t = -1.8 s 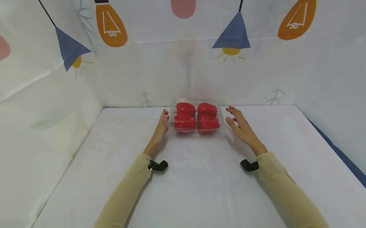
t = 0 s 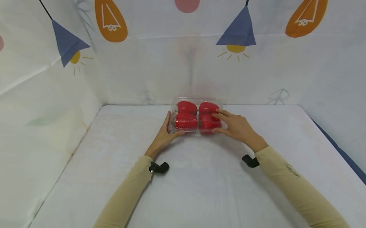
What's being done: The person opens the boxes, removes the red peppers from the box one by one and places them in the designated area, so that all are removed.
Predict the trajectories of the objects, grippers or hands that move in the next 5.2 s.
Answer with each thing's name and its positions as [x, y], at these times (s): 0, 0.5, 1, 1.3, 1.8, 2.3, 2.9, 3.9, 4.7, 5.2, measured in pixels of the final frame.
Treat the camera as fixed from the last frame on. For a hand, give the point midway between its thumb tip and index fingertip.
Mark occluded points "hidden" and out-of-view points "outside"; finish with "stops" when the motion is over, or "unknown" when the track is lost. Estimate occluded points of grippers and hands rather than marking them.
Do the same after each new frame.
clear plastic box's hinged lid: [198, 113] [198, 113] [198, 113] [198, 113] [198, 114] [198, 114] [198, 113] [198, 113] [199, 104] [200, 93]
right hand: [214, 124] [215, 125] [216, 125] [217, 125] [218, 125] [219, 127] [219, 126] [220, 125] [225, 108] [229, 91]

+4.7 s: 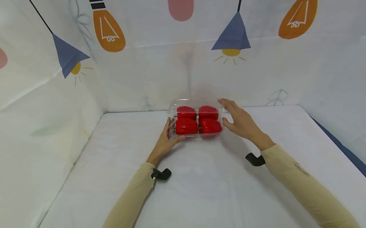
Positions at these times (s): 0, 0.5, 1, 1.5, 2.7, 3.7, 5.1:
clear plastic box's hinged lid: [197, 108] [198, 96] [198, 91] [197, 88] stops
right hand: [223, 110] [226, 93] [223, 87] [221, 86] [228, 92] [221, 108] [208, 126]

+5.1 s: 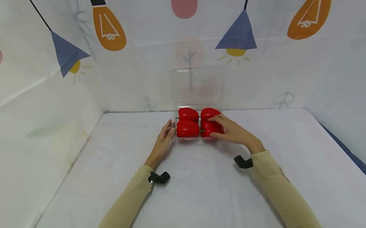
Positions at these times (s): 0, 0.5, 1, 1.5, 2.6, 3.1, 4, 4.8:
red bell pepper: [212, 129] [212, 129] [212, 130] [212, 129] [211, 129] [211, 129] [214, 126] [216, 122]
left hand: [173, 125] [173, 126] [174, 125] [180, 130] stops
right hand: [211, 129] [211, 129] [209, 128] [211, 130] [211, 127] [211, 127] [215, 126] [219, 120]

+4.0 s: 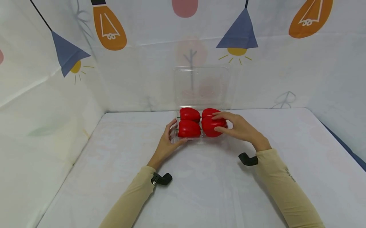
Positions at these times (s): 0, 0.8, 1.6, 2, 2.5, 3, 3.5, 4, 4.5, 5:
red bell pepper: [214, 126] [217, 122] [221, 116] [224, 113] [228, 109] [232, 107] [237, 107] [239, 111] [239, 113] [239, 114]
right hand: [216, 126] [220, 119] [226, 113] [229, 110] [234, 107] [241, 104] [248, 104] [251, 108] [250, 111] [250, 112]

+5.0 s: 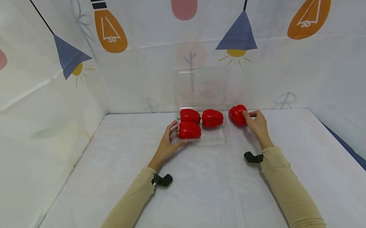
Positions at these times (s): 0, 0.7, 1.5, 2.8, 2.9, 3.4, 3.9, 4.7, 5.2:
right hand: [250, 113] [253, 111] [252, 111] [252, 109] [253, 108] [250, 104] [242, 105] [225, 114] [220, 118]

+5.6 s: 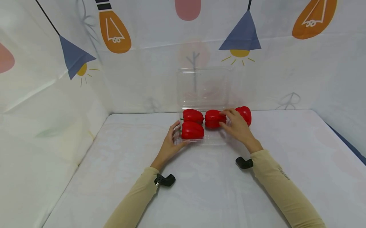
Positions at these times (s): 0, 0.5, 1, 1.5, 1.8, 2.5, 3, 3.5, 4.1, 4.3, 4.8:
red bell pepper: [216, 119] [216, 119] [216, 120] [215, 120] [215, 121] [217, 118] [220, 116] [223, 113] [227, 111] [229, 110] [240, 104]
right hand: [221, 119] [222, 120] [221, 121] [220, 121] [220, 120] [222, 117] [226, 115] [231, 113] [237, 111] [240, 109] [253, 104]

